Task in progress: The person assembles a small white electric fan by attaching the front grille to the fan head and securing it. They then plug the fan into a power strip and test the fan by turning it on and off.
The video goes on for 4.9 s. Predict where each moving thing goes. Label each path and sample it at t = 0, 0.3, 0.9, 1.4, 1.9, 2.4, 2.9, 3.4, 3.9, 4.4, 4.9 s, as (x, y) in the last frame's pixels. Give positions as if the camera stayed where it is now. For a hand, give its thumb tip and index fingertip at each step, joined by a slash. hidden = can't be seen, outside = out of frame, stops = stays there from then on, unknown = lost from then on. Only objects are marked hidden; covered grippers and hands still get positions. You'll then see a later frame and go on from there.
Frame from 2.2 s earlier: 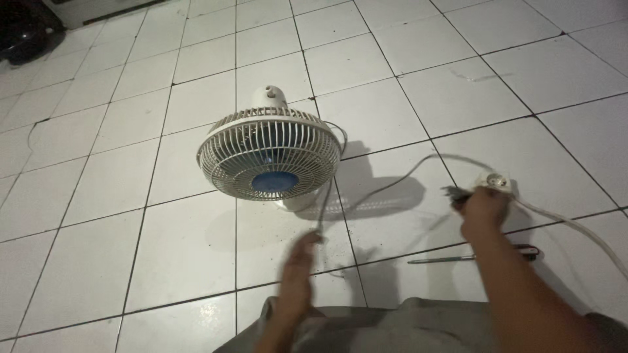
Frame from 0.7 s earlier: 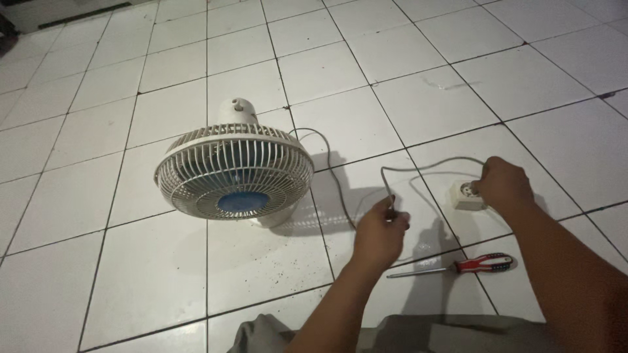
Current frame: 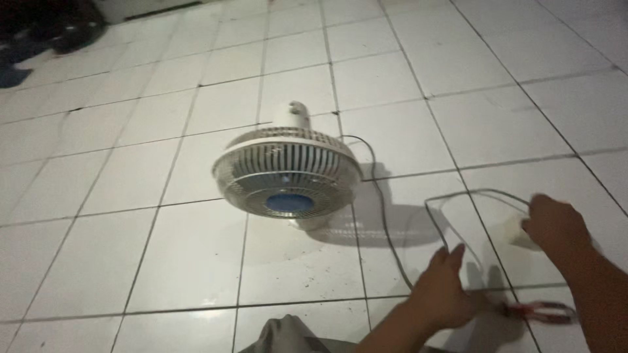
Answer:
dark power plug with grey cord: (532, 214) (548, 224) (547, 229) stops
left hand: (488, 300)/(455, 244) (474, 302)/(438, 248) (335, 222)/(298, 199) (276, 183)/(254, 130) (277, 184)/(258, 137) (284, 187)/(268, 136) (279, 187)/(267, 140) (277, 189)/(267, 141) (271, 203)/(261, 135) (278, 194)/(266, 139) (270, 168)/(262, 149)
right hand: (525, 224)/(541, 218) (515, 223)/(537, 205) (327, 194)/(348, 130) (294, 187)/(312, 131) (287, 186)/(299, 134) (286, 200)/(300, 128) (281, 204)/(294, 132) (289, 203)/(296, 132) (300, 202)/(319, 137) (296, 198)/(306, 135) (284, 177)/(289, 145)

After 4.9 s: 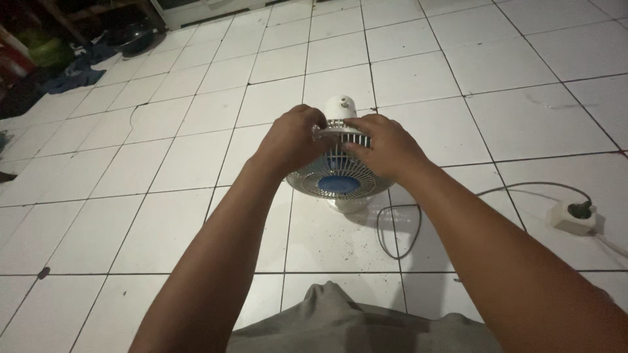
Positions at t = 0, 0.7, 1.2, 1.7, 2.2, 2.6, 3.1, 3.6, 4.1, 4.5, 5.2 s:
small white electric fan: (339, 155) (341, 156) (340, 156) (340, 156) (341, 156) (341, 156) (339, 158) (339, 155) (342, 164) (347, 164) (349, 164)
left hand: (332, 140)/(324, 126) (340, 172)/(328, 129) (331, 174)/(331, 133) (326, 145)/(326, 132) (326, 136)/(325, 130) (327, 148)/(326, 131) (331, 170)/(327, 134) (332, 170)/(324, 125) (329, 183)/(308, 128) (342, 185)/(322, 121) (349, 184)/(329, 129)
right hand: (343, 148)/(347, 124) (348, 170)/(347, 126) (343, 169)/(347, 128) (341, 169)/(347, 127) (340, 168)/(348, 128) (338, 168)/(348, 129) (345, 172)/(344, 126) (346, 172)/(352, 117) (356, 180)/(377, 133) (358, 184)/(377, 130) (360, 187)/(376, 131)

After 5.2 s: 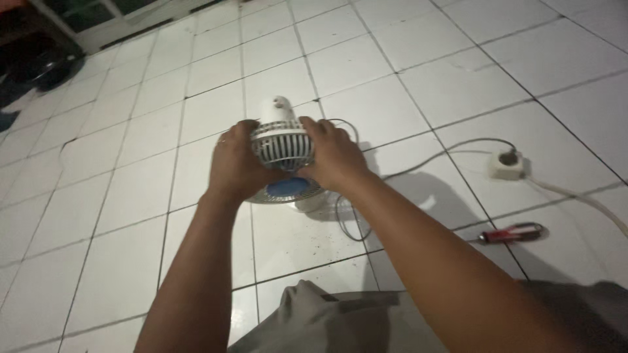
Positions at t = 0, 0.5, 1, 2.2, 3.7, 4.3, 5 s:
small white electric fan: (284, 157) (274, 164) (311, 156) (293, 154) (293, 152) (290, 151) (288, 153)
left hand: (287, 177)/(254, 125) (281, 184)/(257, 139) (307, 176)/(286, 129) (269, 163)/(246, 122) (281, 162)/(264, 129) (276, 165)/(262, 133) (274, 163)/(228, 127)
right hand: (299, 178)/(303, 118) (286, 184)/(281, 124) (324, 172)/(322, 109) (303, 166)/(310, 114) (290, 166)/(282, 116) (288, 168)/(279, 119) (340, 221)/(354, 177)

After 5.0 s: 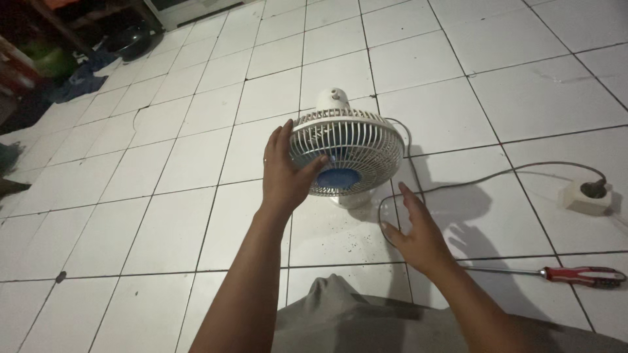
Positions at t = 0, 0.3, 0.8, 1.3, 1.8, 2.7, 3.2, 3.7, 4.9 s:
small white electric fan: (341, 152) (336, 149) (329, 148) stops
left hand: (326, 160)/(288, 121) (326, 159)/(286, 120) (335, 180)/(307, 147) (328, 165)/(304, 137) (312, 140)/(308, 141) (329, 143)/(313, 132) (329, 142)/(313, 131) (328, 139)/(312, 129) (297, 161)/(283, 132)
right hand: (383, 225)/(402, 183) (387, 244)/(407, 207) (399, 236)/(417, 203) (397, 237)/(413, 205) (397, 240)/(411, 207) (398, 241)/(410, 208) (394, 233)/(407, 198) (349, 164)/(339, 116) (345, 157)/(347, 116)

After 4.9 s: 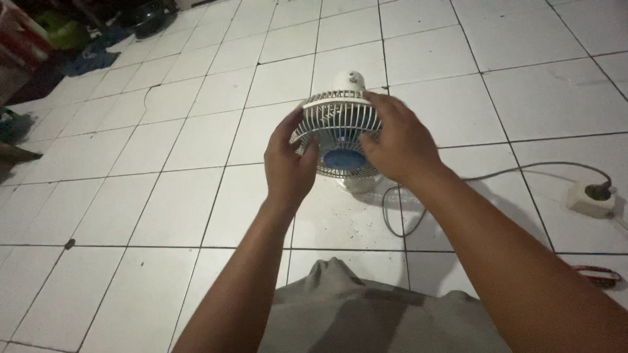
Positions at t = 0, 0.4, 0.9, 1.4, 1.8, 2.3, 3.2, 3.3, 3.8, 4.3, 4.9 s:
small white electric fan: (343, 133) (341, 130) (338, 128) (338, 128) (338, 127) (346, 130) (346, 130) (346, 130) (338, 130) (345, 146) (338, 152)
left hand: (313, 139)/(302, 108) (310, 151)/(297, 128) (352, 247)/(340, 230) (355, 202)/(325, 166) (344, 184)/(330, 161) (351, 190)/(337, 178) (363, 195)/(335, 168) (369, 161)/(342, 118) (330, 156)/(331, 89) (327, 128)/(301, 83) (316, 135)/(309, 84)
right hand: (363, 139)/(368, 97) (371, 140)/(376, 106) (367, 143)/(374, 104) (366, 144)/(374, 106) (366, 147)/(374, 107) (399, 235)/(399, 216) (420, 197)/(427, 174) (411, 175)/(427, 145) (365, 160)/(385, 115) (331, 212)/(335, 180) (384, 177)/(402, 162)

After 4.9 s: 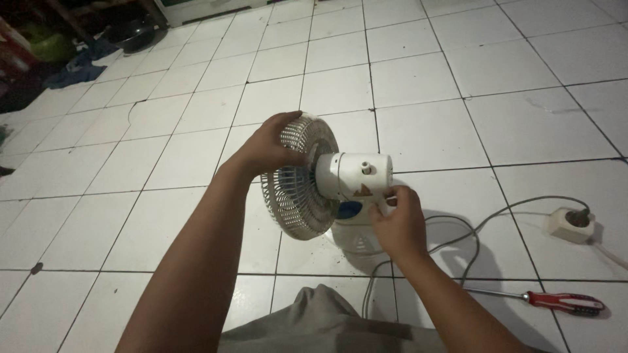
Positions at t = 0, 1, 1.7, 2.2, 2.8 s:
small white electric fan: (327, 179) (350, 165) (356, 157) (361, 158) (363, 169)
left hand: (306, 164)/(300, 113) (344, 130)/(313, 107) (366, 170)/(324, 121) (365, 172)/(320, 119) (361, 225)/(314, 169)
right hand: (372, 206)/(390, 192) (341, 207)/(360, 147) (395, 171)/(397, 118) (380, 180)/(402, 118) (389, 215)/(443, 153)

